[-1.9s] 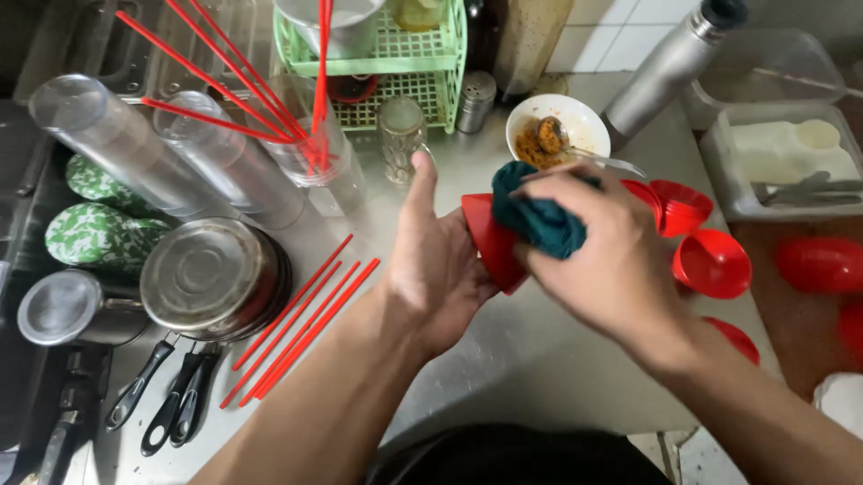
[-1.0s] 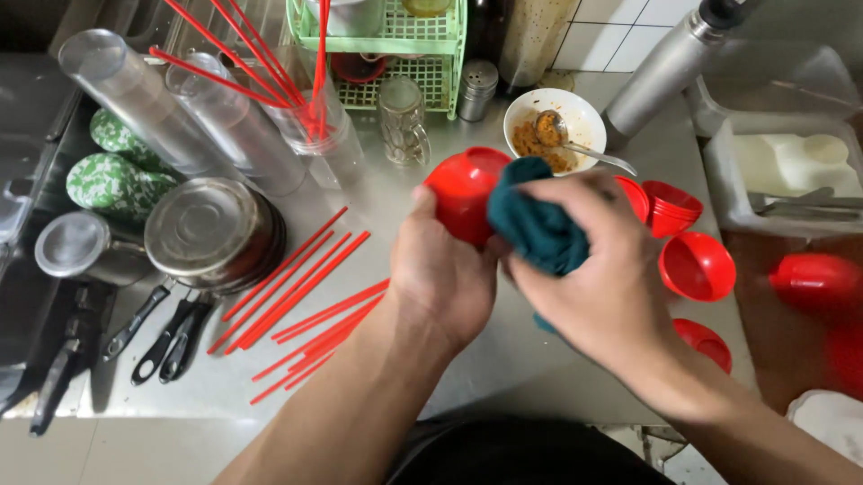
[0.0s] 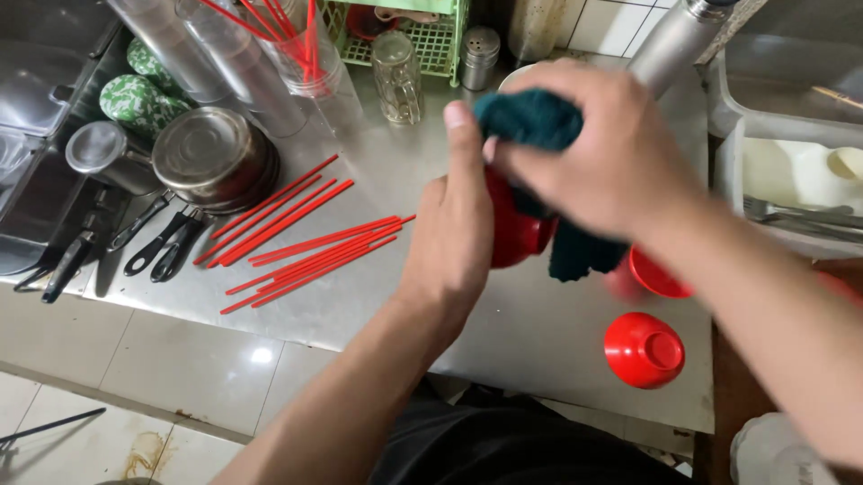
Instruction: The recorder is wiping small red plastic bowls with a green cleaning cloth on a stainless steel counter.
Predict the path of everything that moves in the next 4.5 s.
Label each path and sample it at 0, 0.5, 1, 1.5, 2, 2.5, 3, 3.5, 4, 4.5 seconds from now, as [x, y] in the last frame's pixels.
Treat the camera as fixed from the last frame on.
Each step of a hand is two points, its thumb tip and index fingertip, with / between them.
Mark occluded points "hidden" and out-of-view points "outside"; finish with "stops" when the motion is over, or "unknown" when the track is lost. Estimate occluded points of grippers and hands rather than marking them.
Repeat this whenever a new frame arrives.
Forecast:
small red plastic bowl: [514, 226] [515, 125] [639, 125] [616, 182] [565, 151] [521, 140] [442, 159] [416, 137] [379, 118] [357, 122]
dark green cleaning cloth: [546, 155] [620, 206] [689, 243] [674, 334] [692, 190] [558, 231] [487, 222] [434, 172] [435, 162] [385, 224]
left hand: [463, 112]/[532, 192] [418, 133]/[511, 109] [625, 152]/[620, 108] [616, 277]/[640, 83] [618, 178]/[541, 82] [512, 32]/[536, 80] [414, 69]/[497, 118] [365, 56]/[453, 110] [305, 28]/[424, 93] [318, 51]/[380, 88]
right hand: [496, 148]/[507, 100] [576, 198]/[620, 159] [776, 109]/[675, 134] [648, 207]/[603, 222] [733, 110]/[660, 89] [523, 172]/[534, 104] [450, 264]/[441, 182] [385, 222]/[391, 106] [383, 197]/[380, 132] [329, 153]/[347, 118]

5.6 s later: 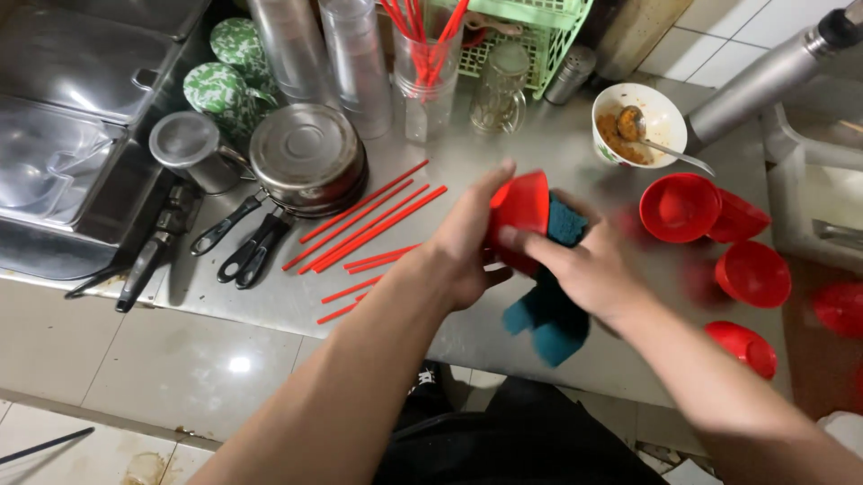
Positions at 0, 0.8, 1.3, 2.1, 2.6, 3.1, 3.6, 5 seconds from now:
small red plastic bowl: [519, 216] [548, 270] [579, 274] [615, 252] [603, 230] [563, 197] [546, 173] [546, 156]
dark green cleaning cloth: [553, 290] [600, 310] [633, 315] [672, 292] [650, 310] [607, 278] [596, 209] [573, 241]
left hand: [505, 167]/[534, 207] [535, 232]/[567, 267] [570, 232]/[609, 271] [605, 211]/[641, 247] [597, 190]/[629, 226] [554, 155]/[591, 188] [525, 127]/[587, 184] [528, 100]/[572, 146]
right hand: [516, 240]/[517, 211] [563, 316]/[559, 261] [594, 321]/[596, 258] [632, 308]/[628, 253] [605, 251]/[594, 230] [556, 239]/[565, 187] [550, 218]/[569, 157] [539, 170]/[544, 151]

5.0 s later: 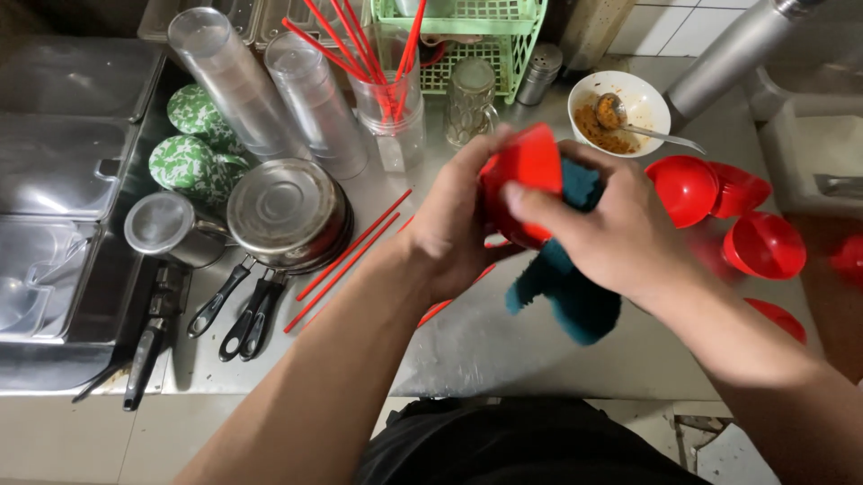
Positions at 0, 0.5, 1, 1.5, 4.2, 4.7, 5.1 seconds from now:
small red plastic bowl: [523, 179] [545, 195] [555, 181] [565, 181] outside stops
dark green cleaning cloth: [569, 269] [572, 275] [619, 236] [699, 269] [742, 296] [741, 293] [733, 283]
small red plastic bowl: [763, 245] [763, 245] [763, 245] [763, 245] [763, 245] [752, 246] [750, 269]
left hand: [492, 128]/[549, 162] [530, 132]/[574, 174] [539, 129]/[613, 176] [603, 136]/[648, 181] [729, 208]/[754, 242] [729, 224]/[750, 245] [745, 226]/[720, 249]
right hand: [518, 201]/[520, 175] [528, 193]/[530, 179] [556, 250]/[579, 171] [643, 229]/[630, 190] outside [780, 251]/[773, 247] [749, 246]/[734, 239]

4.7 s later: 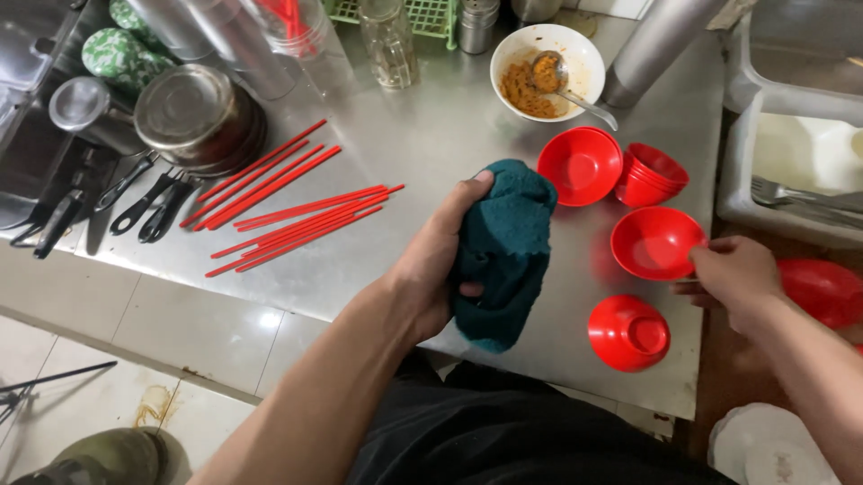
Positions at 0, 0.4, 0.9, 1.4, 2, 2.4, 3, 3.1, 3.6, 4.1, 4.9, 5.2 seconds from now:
dark green cleaning cloth: [502, 253] [514, 246] [466, 224] [392, 179] [366, 153] [290, 123] [277, 116] [273, 107] [289, 151] [277, 108] [284, 154] [344, 116]
small red plastic bowl: [658, 242] [568, 244] [417, 188] [361, 156] [321, 148] [262, 162] [230, 99] [233, 94] [243, 74] [231, 53] [240, 1] [283, 56]
left hand: [484, 172]/[537, 208] [509, 179]/[531, 214] [451, 174]/[453, 205] [357, 166]/[373, 181] [303, 133]/[332, 147] [248, 64]/[343, 114] [220, 32]/[315, 76] [216, 28]/[317, 73] [241, 10]/[326, 67] outside/[336, 44] outside/[341, 4] outside/[360, 70]
right hand: [692, 254]/[695, 252] [582, 222]/[582, 216] [462, 198]/[491, 182] [407, 162]/[406, 153] [372, 52]/[390, 53] [281, 164]/[295, 105] [248, 115]/[276, 54] [245, 121]/[269, 61] [273, 101]/[292, 71] [279, 108]/[279, 49] [290, 39]/[317, 22] [323, 126]/[338, 65]

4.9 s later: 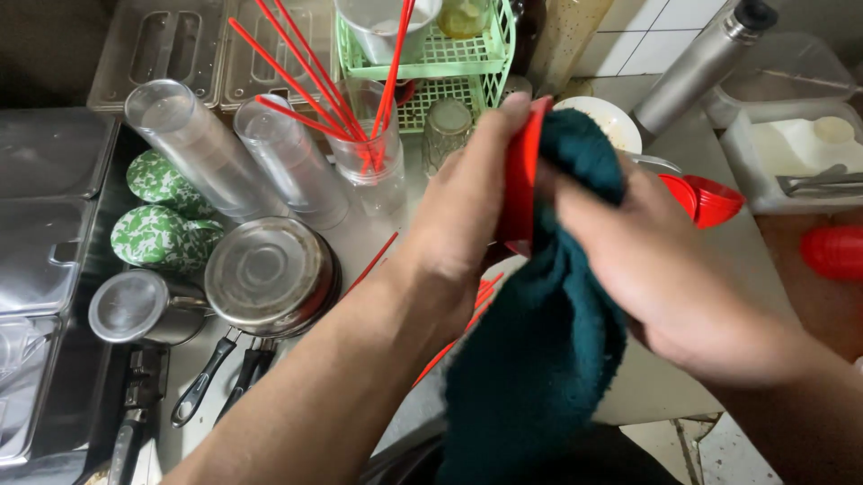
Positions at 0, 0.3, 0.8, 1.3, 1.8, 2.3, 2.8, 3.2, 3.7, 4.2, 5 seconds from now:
dark green cleaning cloth: [546, 303] [570, 243] [569, 243] [592, 252] [581, 250] [586, 263] [565, 264] [571, 293] [550, 306] [550, 307] [562, 302]
small red plastic bowl: [523, 172] [524, 208] [510, 208] [516, 200] [507, 208] [519, 234] [502, 237] [503, 259] [477, 273] [490, 281] [491, 273]
left hand: [517, 98]/[550, 141] [519, 131]/[532, 189] [487, 144]/[518, 180] [484, 111]/[520, 173] [475, 135]/[547, 175] [503, 171]/[511, 190] [461, 158]/[518, 200] [475, 218]/[508, 223] [447, 220]/[511, 262] [476, 232]/[510, 242] [458, 217]/[534, 266]
right hand: [544, 191]/[526, 163] [552, 259]/[529, 193] [520, 284]/[526, 243] [533, 288]/[526, 226] [525, 293]/[525, 229] [532, 305]/[546, 249] [520, 301]/[532, 253] [511, 330]/[532, 275] [500, 337]/[506, 297] [495, 350]/[510, 301] [483, 342]/[518, 292]

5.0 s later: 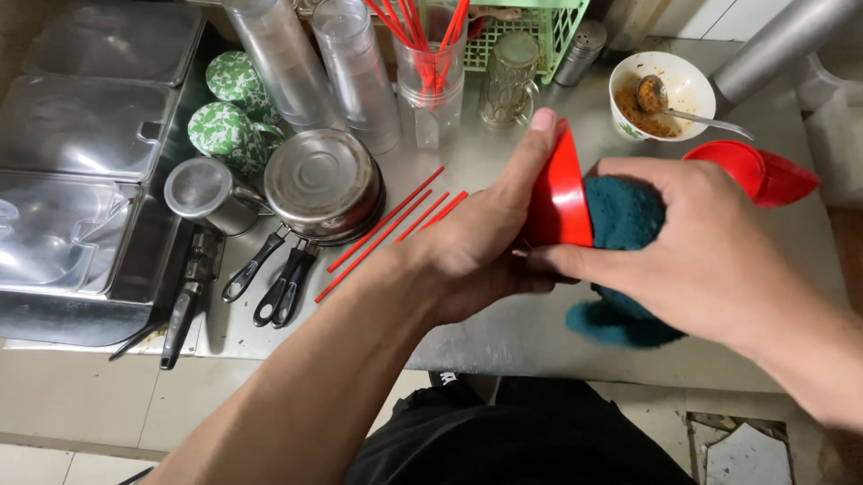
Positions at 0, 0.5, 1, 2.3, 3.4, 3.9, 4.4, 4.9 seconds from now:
dark green cleaning cloth: [624, 232] [638, 230] [639, 241] [657, 236] [625, 209] [627, 215] [625, 205] [611, 220]
small red plastic bowl: [558, 191] [571, 190] [571, 196] [605, 166] [551, 172] [573, 169] [566, 155] [547, 170]
left hand: [541, 120]/[600, 196] [553, 142]/[599, 203] [586, 146]/[588, 157] [629, 165]/[591, 130] [534, 94]/[588, 172] [570, 115]/[608, 163] [564, 132]/[585, 117] [528, 99]/[583, 139]
right hand: [536, 259]/[578, 221] [564, 259]/[592, 217] [557, 264]/[584, 223] [574, 246]/[596, 194] [560, 230]/[587, 198] [557, 231]/[589, 201] [538, 229]/[575, 185] [537, 236]/[573, 214]

